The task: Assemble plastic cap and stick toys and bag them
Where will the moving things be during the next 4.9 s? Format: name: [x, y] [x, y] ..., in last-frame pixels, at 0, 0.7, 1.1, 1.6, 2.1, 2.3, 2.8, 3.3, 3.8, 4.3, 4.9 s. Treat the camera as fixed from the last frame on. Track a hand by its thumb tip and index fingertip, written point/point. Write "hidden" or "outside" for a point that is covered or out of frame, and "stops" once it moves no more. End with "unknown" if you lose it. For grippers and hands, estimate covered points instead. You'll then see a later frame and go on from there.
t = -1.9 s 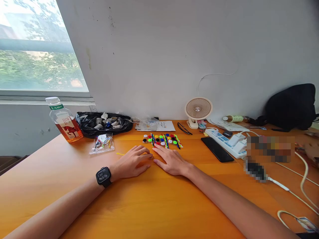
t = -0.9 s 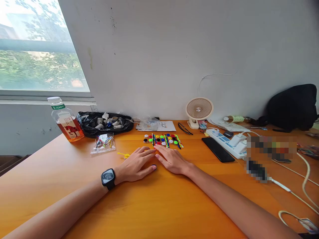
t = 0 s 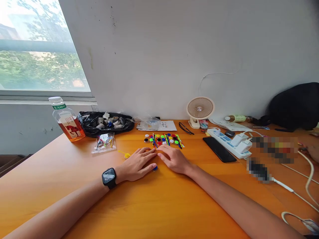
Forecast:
blue plastic stick: [154, 139] [154, 139] [154, 139] [157, 146] [152, 161] [153, 162] [155, 163] stops
left hand: [155, 166]/[161, 155] [156, 166]/[161, 155] [156, 166]/[161, 155] [151, 166]/[154, 165] [150, 163]/[155, 158] [150, 165]/[157, 162] [153, 167]/[159, 165] [155, 172]/[158, 167] [158, 174]/[161, 160] [148, 154]/[151, 149] [143, 145]/[138, 153]
right hand: [159, 154]/[155, 151] [158, 158]/[155, 150] [159, 158]/[156, 146] [164, 145]/[164, 145] [161, 156]/[161, 156] [161, 158]/[162, 158] [163, 160]/[165, 160] [161, 157]/[163, 158] [162, 146]/[163, 152] [166, 142]/[166, 153] [162, 151]/[156, 148]

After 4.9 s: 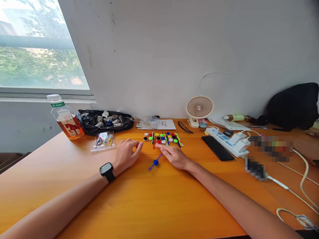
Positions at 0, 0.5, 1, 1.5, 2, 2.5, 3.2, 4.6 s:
blue plastic cap: [156, 163] [156, 163] [154, 165] [146, 161] [134, 156] [117, 149] stops
blue plastic stick: [156, 162] [156, 162] [153, 165] [136, 156] [119, 147] [117, 148] stops
red plastic stick: [154, 142] [154, 142] [156, 144] [158, 146] [157, 151] [161, 142] [156, 128] [154, 132]
yellow cap and stick toy: [126, 154] [126, 154] [126, 154] [126, 154] [126, 154] [126, 154] [119, 158] [116, 158]
left hand: [143, 143]/[137, 152] [150, 153]/[150, 156] [156, 181]/[164, 165] [145, 158]/[144, 161] [140, 149]/[144, 148] [155, 167]/[160, 161] [151, 155]/[149, 147] [148, 153]/[147, 145]
right hand: [161, 150]/[155, 146] [161, 150]/[156, 152] [161, 152]/[155, 152] [160, 154]/[159, 154] [164, 153]/[161, 155] [168, 146]/[158, 146] [157, 126]/[154, 127] [157, 132]/[154, 132]

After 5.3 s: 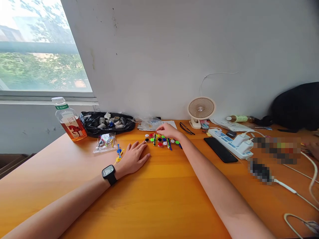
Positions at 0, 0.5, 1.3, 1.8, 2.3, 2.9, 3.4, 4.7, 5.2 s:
red plastic cap: [151, 135] [146, 135] [150, 158] [154, 164] [160, 166] stops
red plastic stick: [155, 133] [147, 134] [154, 152] [159, 157] [156, 140] [152, 156] [157, 162] [157, 167] [158, 168]
left hand: [149, 155]/[148, 146] [149, 155]/[149, 147] [153, 161]/[153, 142] [157, 165]/[155, 165] [158, 171]/[162, 166] [157, 164]/[155, 161] [155, 164]/[160, 163] [156, 169]/[160, 169] [157, 167]/[158, 168]
right hand: [157, 133]/[155, 134] [152, 135]/[147, 136] [162, 145]/[158, 148] [169, 146]/[165, 151] [174, 138]/[168, 140] [163, 156]/[157, 159] [162, 164]/[159, 166] [166, 168]/[164, 172] [165, 168]/[165, 174]

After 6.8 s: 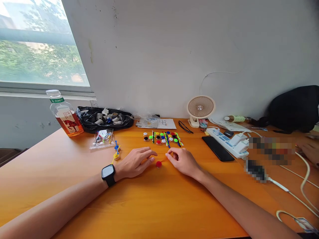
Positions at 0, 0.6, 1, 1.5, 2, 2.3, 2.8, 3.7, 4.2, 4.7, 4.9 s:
red plastic cap: [159, 164] [159, 164] [159, 164] [159, 164] [159, 164] [159, 164] [159, 164] [156, 166] [137, 158] [122, 152] [122, 152]
red plastic stick: [159, 163] [159, 163] [159, 163] [159, 163] [159, 163] [159, 163] [159, 163] [159, 166] [138, 158] [122, 151] [122, 151]
left hand: [154, 159]/[157, 157] [155, 161]/[159, 156] [153, 163]/[156, 157] [154, 160]/[157, 154] [153, 158]/[157, 153] [153, 158]/[157, 154] [153, 158]/[157, 154] [157, 177]/[158, 170] [132, 145]/[139, 144] [148, 151]/[155, 143] [151, 152]/[154, 139]
right hand: [167, 154]/[169, 158] [166, 152]/[166, 155] [167, 151]/[167, 151] [166, 150]/[170, 157] [171, 160]/[172, 159] [171, 153]/[170, 157] [172, 159]/[174, 163] [167, 155]/[165, 161] [167, 157]/[166, 163] [156, 163]/[153, 155] [152, 159]/[151, 152]

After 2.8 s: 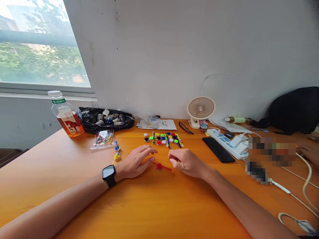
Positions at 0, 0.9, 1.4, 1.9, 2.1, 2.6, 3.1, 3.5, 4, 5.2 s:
red plastic cap: [159, 167] [156, 167] [138, 159] [123, 153] stops
red plastic stick: [160, 166] [159, 167] [138, 159] [122, 152] stops
black plastic cap: [146, 139] [146, 139] [146, 139] hidden hidden hidden hidden [145, 148] [150, 155] [157, 157]
black plastic stick: hidden hidden [154, 138] [154, 138] [154, 138] [154, 138] [154, 140] [153, 153] [152, 154] [156, 154]
left hand: [153, 159]/[157, 154] [158, 178]/[158, 171] [132, 146]/[139, 145] [149, 152]/[155, 144] [151, 153]/[154, 140] [150, 153]/[154, 141] [150, 153]/[154, 142] [149, 153]/[152, 146] [149, 155]/[154, 152] [151, 156]/[156, 154]
right hand: [173, 160]/[175, 164] [168, 156]/[165, 162] [167, 158]/[166, 164] [156, 164]/[153, 155] [153, 160]/[152, 153] [150, 158]/[151, 149] [150, 158]/[149, 147] [155, 153]/[151, 151] [156, 155]/[153, 156] [164, 155]/[160, 156]

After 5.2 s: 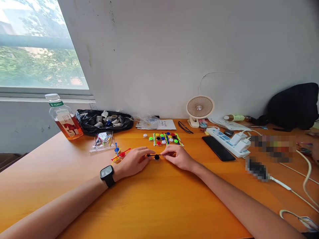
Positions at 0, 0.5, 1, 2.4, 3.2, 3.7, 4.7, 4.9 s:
left hand: [151, 157]/[156, 155] [151, 159]/[160, 157] [154, 162]/[158, 161] [153, 156]/[157, 146] [157, 172]/[155, 142] [158, 173]/[156, 144] unknown
right hand: [163, 155]/[160, 157] [165, 156]/[161, 158] [164, 158]/[162, 159] [168, 141]/[169, 151] [163, 171]/[159, 144] [163, 172]/[159, 147] [161, 166]/[164, 159] [161, 165]/[163, 160]

